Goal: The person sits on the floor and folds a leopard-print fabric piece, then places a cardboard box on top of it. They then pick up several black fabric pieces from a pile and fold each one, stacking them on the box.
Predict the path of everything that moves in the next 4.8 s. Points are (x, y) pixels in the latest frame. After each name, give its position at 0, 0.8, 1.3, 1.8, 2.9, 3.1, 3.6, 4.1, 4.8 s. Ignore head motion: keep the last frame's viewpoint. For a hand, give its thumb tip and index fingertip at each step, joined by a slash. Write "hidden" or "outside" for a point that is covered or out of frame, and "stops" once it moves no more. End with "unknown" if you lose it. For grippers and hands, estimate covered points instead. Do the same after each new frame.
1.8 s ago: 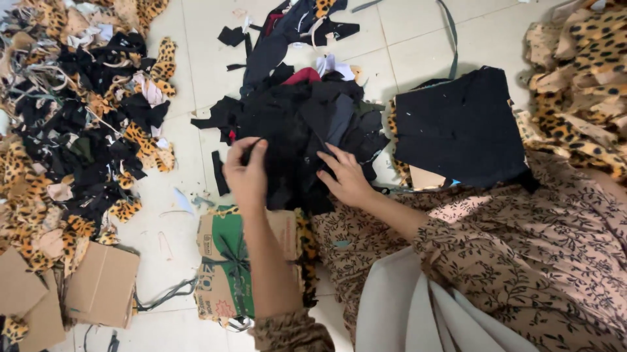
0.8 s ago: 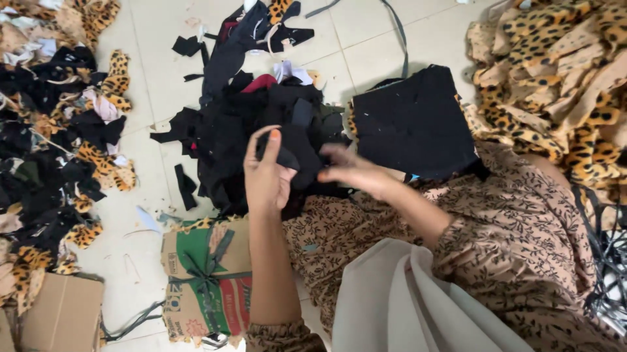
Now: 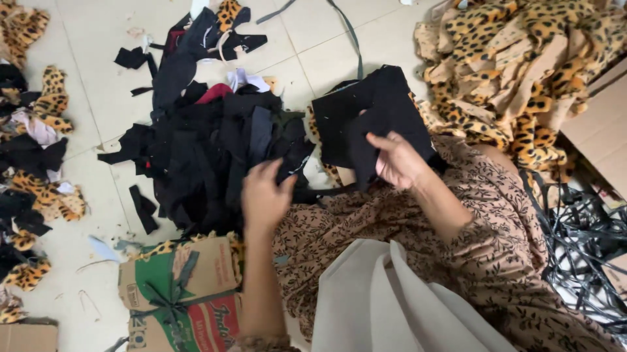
black fabric piece: (366, 145) (344, 195) (344, 193) (353, 196) (362, 195) (369, 188) (377, 202) (381, 197) (365, 154)
left hand: (294, 177)/(281, 161) (345, 213)/(334, 178) (348, 194)/(338, 185) (348, 184)/(350, 167) (362, 173)/(352, 162) (370, 188)/(362, 176) (361, 142)/(369, 138) (377, 206)/(371, 195) (355, 147)/(346, 142)
right hand: (358, 125)/(376, 139) (370, 158)/(361, 191) (366, 180)/(365, 165) (351, 188)/(351, 177) (368, 171)/(381, 184) (382, 155)/(401, 171) (388, 183)/(382, 176) (397, 165)/(409, 175) (393, 145)/(399, 111)

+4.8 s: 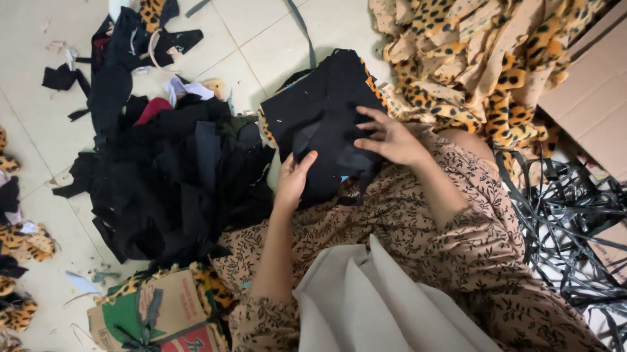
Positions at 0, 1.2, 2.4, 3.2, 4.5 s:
black fabric piece: (333, 152) (318, 168) (309, 170) (292, 187) (306, 175)
left hand: (316, 152)/(308, 145) (313, 198)/(302, 190) (299, 189)/(298, 186) (292, 175)/(277, 170) (316, 146)/(311, 153)
right hand: (354, 148)/(357, 107) (329, 161)/(326, 134) (328, 161)/(325, 132) (300, 191)/(299, 159) (326, 157)/(318, 140)

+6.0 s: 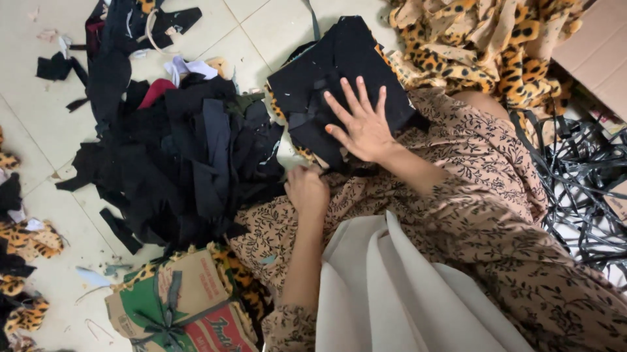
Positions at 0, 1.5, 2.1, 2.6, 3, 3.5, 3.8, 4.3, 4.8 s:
narrow black fabric strip: (282, 188) (326, 93) (352, 83) (339, 100) (335, 104) stops
left hand: (322, 178)/(316, 176) (296, 72)/(291, 69) (322, 110)/(320, 101) (332, 161)/(335, 156) (337, 170)/(330, 166) (346, 169)/(341, 166) (370, 182)/(371, 170) (324, 128)/(332, 139) (314, 142)/(306, 134)
right hand: (326, 128)/(325, 94) (340, 136)/(333, 119) (374, 89)/(380, 77) (354, 116)/(344, 96) (344, 129)/(339, 107) (357, 113)/(354, 91) (386, 89)/(382, 73) (369, 100)/(362, 91) (353, 118)/(352, 88)

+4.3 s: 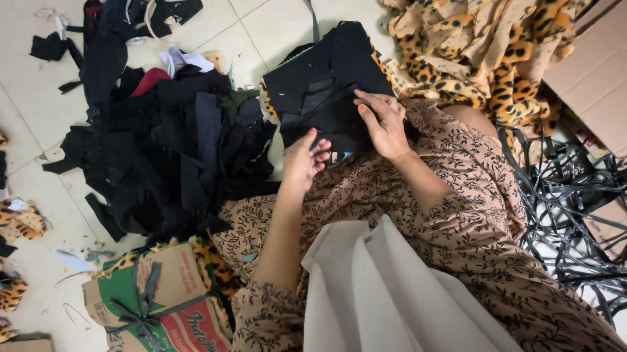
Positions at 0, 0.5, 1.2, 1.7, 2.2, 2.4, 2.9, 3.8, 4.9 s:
blue-grey fabric strip: (207, 133) (207, 133) (207, 133) (207, 133) (207, 133) (205, 136) (191, 141) (325, 97) (325, 86)
left hand: (316, 129)/(323, 140) (304, 142)/(297, 133) (304, 143)/(295, 144) (285, 143)/(278, 141) (165, 166)/(164, 170) (144, 178)/(135, 178) (198, 158)/(197, 155) (293, 115)/(287, 108) (209, 142)/(205, 147)
right hand: (361, 105)/(355, 95) (345, 121)/(346, 91) (317, 123)/(319, 94) (296, 121)/(295, 95) (208, 163)/(195, 149) (210, 156)/(222, 136) (214, 138)/(221, 157) (361, 67)/(369, 67) (277, 128)/(268, 111)

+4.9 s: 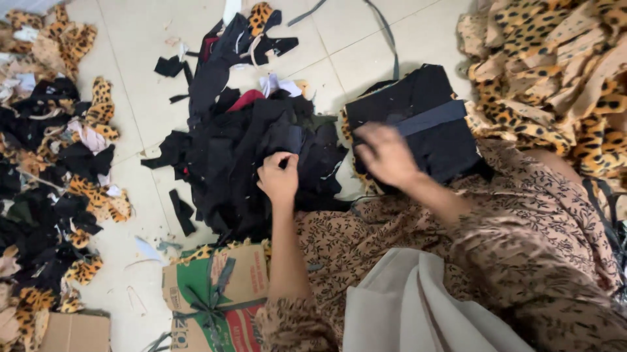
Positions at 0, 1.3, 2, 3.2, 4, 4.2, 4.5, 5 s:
blue-grey fabric strip: (292, 145) (385, 136) (416, 142) (417, 140) (418, 132) stops
dark grey fabric strip: hidden hidden hidden hidden (287, 143) (286, 149) (289, 153) (387, 158)
left hand: (295, 155)/(290, 159) (359, 156)/(357, 150) (371, 145)/(370, 138) (391, 159)/(394, 143) (294, 172)/(285, 165) (287, 173)/(281, 170) (306, 181)/(302, 177) (358, 172)/(354, 167)
right hand: (361, 149)/(356, 133) (425, 113)/(417, 120) (455, 125)/(469, 107) (446, 135)/(438, 109) (362, 165)/(356, 143) (332, 176)/(324, 169) (317, 184)/(311, 167) (400, 144)/(401, 143)

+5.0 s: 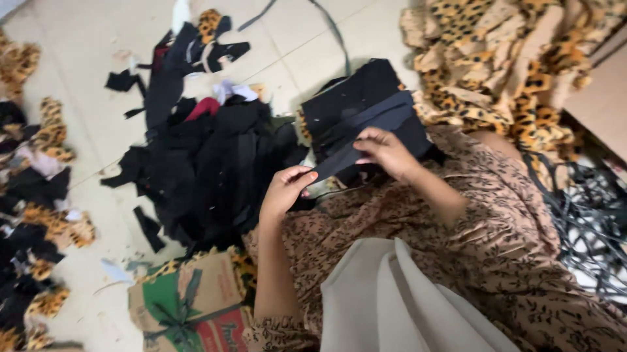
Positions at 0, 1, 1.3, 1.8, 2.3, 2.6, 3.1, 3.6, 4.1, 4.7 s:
dark grey fabric strip: (343, 158) (372, 151) (369, 149) (375, 149) (375, 149) (375, 149) (375, 149) (375, 149) (375, 149) hidden
blue-grey fabric strip: hidden (253, 164) (253, 164) (253, 164) (253, 164) (250, 165) (287, 162) (309, 162) (264, 175) (355, 128)
left hand: (316, 175)/(312, 170) (332, 172)/(324, 170) (358, 171)/(362, 152) (319, 163)/(320, 150) (250, 187)/(244, 187) (250, 180)/(242, 181) (275, 168)/(274, 165) (302, 173)/(294, 169) (259, 163)/(259, 163) (337, 135)/(329, 123)
right hand: (355, 144)/(356, 142) (417, 124)/(430, 111) (370, 151)/(366, 128) (354, 148)/(355, 125) (268, 184)/(261, 172) (264, 177)/(260, 170) (285, 151)/(289, 160) (315, 155)/(317, 163) (300, 189)/(308, 176) (366, 95)/(364, 101)

